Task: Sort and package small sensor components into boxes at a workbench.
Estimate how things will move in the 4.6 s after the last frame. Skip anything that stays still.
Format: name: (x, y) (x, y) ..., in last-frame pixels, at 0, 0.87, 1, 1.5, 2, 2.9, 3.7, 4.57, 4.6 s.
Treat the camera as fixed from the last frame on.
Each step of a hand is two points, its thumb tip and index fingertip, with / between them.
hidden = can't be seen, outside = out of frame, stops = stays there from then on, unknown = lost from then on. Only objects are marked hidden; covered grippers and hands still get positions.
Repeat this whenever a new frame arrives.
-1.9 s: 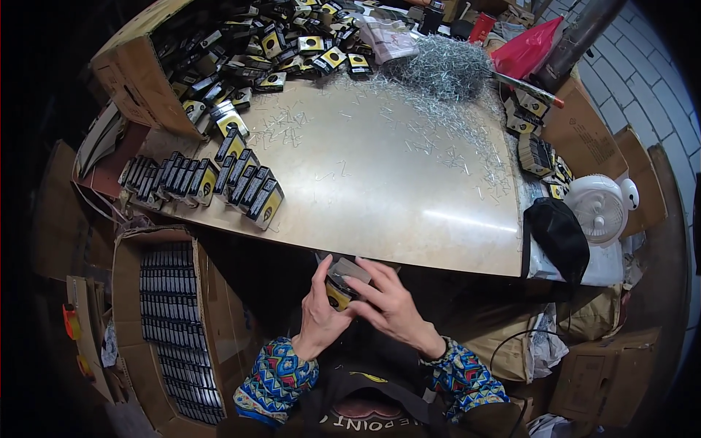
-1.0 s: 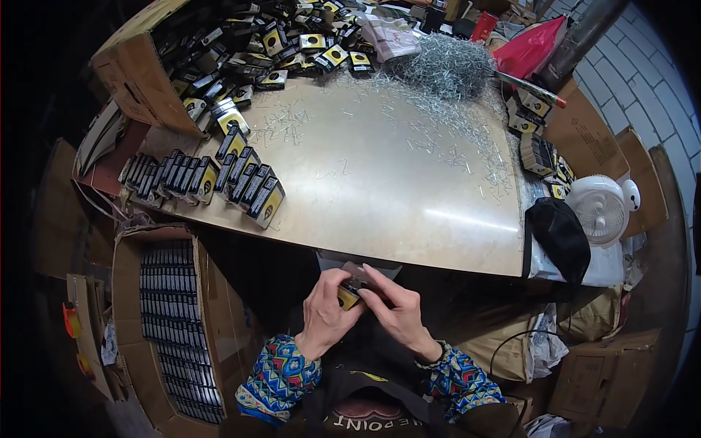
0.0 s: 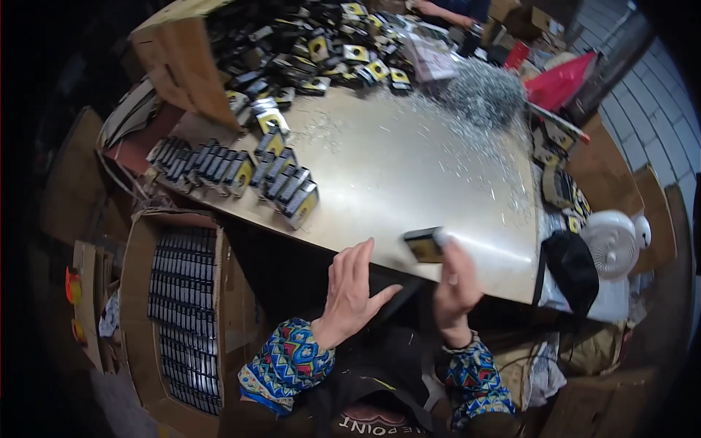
small black and yellow box: (425, 245) (311, 205) (311, 201) (303, 192) (312, 196) (301, 186) stops
small black and yellow box: (271, 142) (269, 148) (274, 151) (276, 124) (328, 187) (310, 191) stops
small black and yellow box: (269, 115) (269, 115) (269, 115) (269, 115) (269, 115) (270, 101) (308, 277) (353, 339) (353, 340)
left hand: (391, 287)/(368, 240) (325, 213)/(265, 187) (325, 210)/(266, 185) (316, 202)/(269, 179) (329, 202)/(274, 175) (275, 130)/(265, 106) (291, 253)/(302, 246) (348, 330)/(351, 320) (349, 331)/(351, 320)
right hand: (445, 257)/(447, 242) (273, 139)/(265, 124) (285, 152)/(274, 139) (292, 128)/(286, 113) (333, 177)/(314, 165) (434, 187)/(435, 171) (398, 194)/(404, 171) (391, 301)/(378, 283) (393, 303)/(379, 287)

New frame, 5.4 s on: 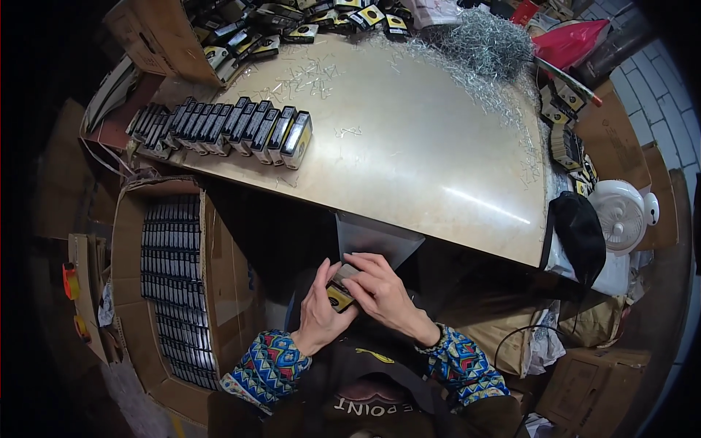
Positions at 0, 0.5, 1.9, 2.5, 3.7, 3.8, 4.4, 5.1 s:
small black and yellow box: (341, 291) (351, 281) (325, 154) stops
small black and yellow box: (367, 18) (367, 18) (367, 18) (381, 7) (345, 297) (352, 303) (352, 299) (347, 287)
left hand: (356, 304)/(326, 261) (366, 288)/(347, 257) (334, 43)/(326, 29) (392, 27)/(377, 7) (347, 291)/(346, 280) (354, 292)/(352, 280) (367, 304)/(347, 277) (365, 300)/(339, 265)
right hand: (352, 281)/(352, 276) (360, 283)/(360, 263) (472, 111)/(475, 101) (451, 147)/(449, 126) (371, 191)/(390, 166) (369, 227)/(391, 196) (362, 297)/(356, 285) (371, 284)/(367, 274)

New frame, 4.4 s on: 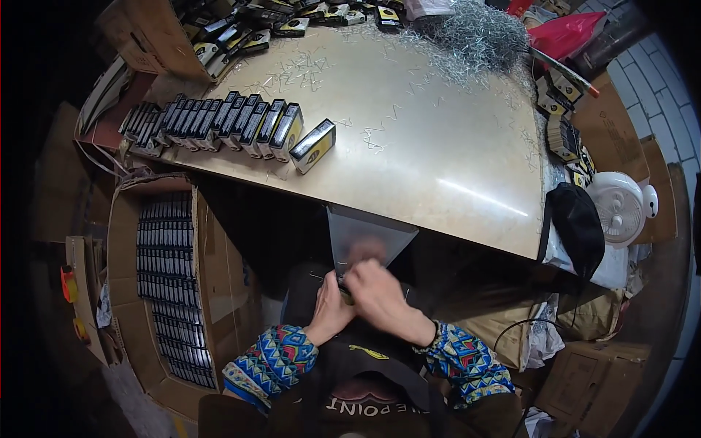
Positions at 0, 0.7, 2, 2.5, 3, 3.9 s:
small black and yellow box: (346, 293) (339, 280) (353, 248) (361, 243) (338, 137) (325, 139)
left hand: (362, 297)/(340, 271) (359, 293)/(331, 259) (361, 254)/(345, 229) (375, 257)/(353, 223) (343, 158)/(340, 125) (333, 62)/(332, 42)
right hand: (355, 291)/(350, 279) (364, 277)/(360, 267) (364, 253)/(366, 237) (370, 256)/(374, 244) (409, 144)/(409, 128) (384, 97)/(383, 79)

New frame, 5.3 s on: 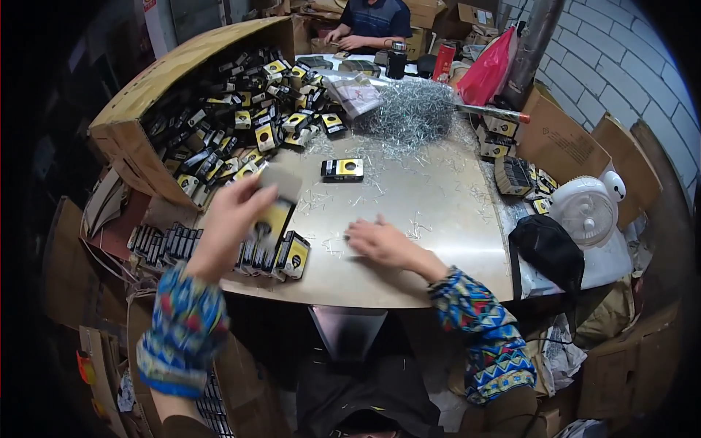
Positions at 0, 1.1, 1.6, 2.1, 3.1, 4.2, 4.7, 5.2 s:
small black and yellow box: (271, 217) (346, 377) (341, 378) (338, 357) (346, 350) (338, 342) (346, 330) (333, 330)
left hand: (273, 190)/(277, 185) (345, 369)/(342, 359) (347, 383)/(328, 360) (348, 368)/(322, 337) (357, 364)/(336, 331) (355, 355)/(325, 317) (353, 347)/(324, 311) (351, 341)/(316, 315)
right hand: (353, 246)/(348, 233) (368, 336)/(350, 325) (347, 393)/(332, 381) (355, 345)/(353, 339) (349, 340)/(347, 321) (347, 346)/(347, 328) (366, 315)/(365, 308) (351, 322)/(356, 308)

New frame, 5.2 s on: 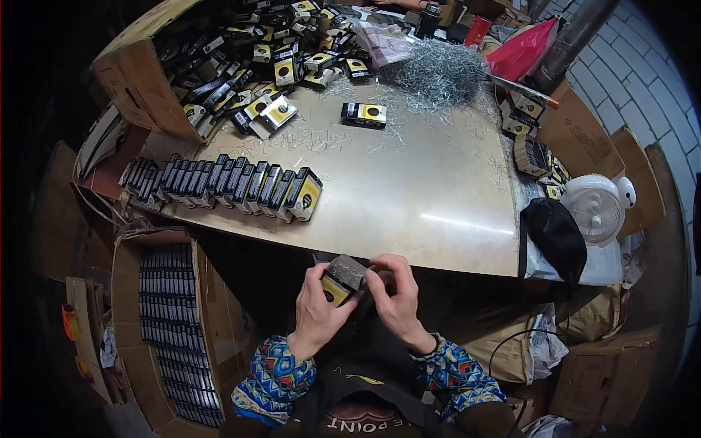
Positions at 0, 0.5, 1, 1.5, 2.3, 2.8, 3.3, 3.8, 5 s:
small black and yellow box: (341, 283) (349, 280) (348, 285) (358, 278) (352, 282) (370, 264) (323, 208) stops
small black and yellow box: (364, 114) (364, 114) (364, 114) (364, 114) (364, 114) (364, 114) (366, 122) (337, 109) (287, 286)
left hand: (357, 296)/(327, 263) (359, 294)/(338, 259) (360, 294)/(334, 257) (372, 294)/(345, 247) (362, 292)/(342, 262) (377, 281)/(366, 235) (374, 122)/(368, 109) (345, 122)/(336, 96) (269, 272)/(274, 263)
right hand: (363, 275)/(370, 261) (362, 292)/(364, 271) (359, 291)/(358, 275) (376, 259)/(371, 250) (362, 282)/(358, 269) (378, 266)/(379, 255) (474, 143)/(484, 136) (379, 141)/(381, 118) (339, 151)/(343, 132)

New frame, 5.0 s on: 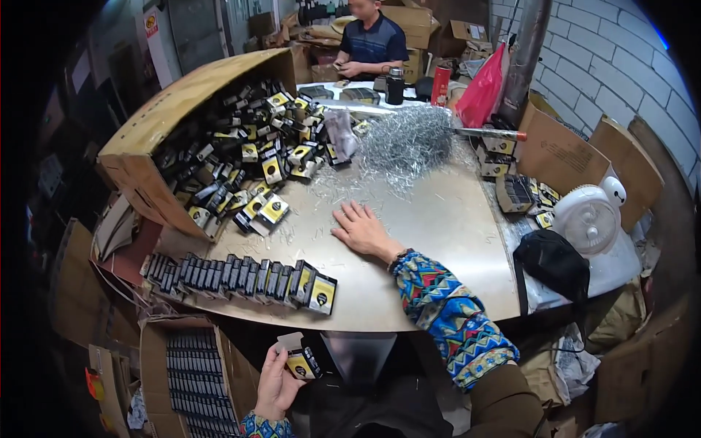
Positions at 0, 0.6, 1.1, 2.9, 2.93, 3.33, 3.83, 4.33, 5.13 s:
small black and yellow box: (301, 361) (356, 399) (357, 401) (349, 375) (348, 374) (349, 371) (347, 365) (354, 366) (353, 365)
left hand: (284, 351)/(287, 343) (355, 387)/(354, 381) (358, 391)/(353, 382) (366, 383)/(347, 362) (365, 383)/(347, 362) (364, 376)/(345, 353) (366, 372)/(333, 343) (368, 373)/(325, 336) (357, 372)/(347, 361)
right hand: (330, 237)/(332, 218) (349, 296)/(345, 276) (380, 357)/(363, 348) (363, 364)/(359, 346) (365, 361)/(361, 344) (360, 374)/(357, 361) (359, 366)/(359, 350) (349, 366)/(344, 344) (368, 354)/(365, 350)

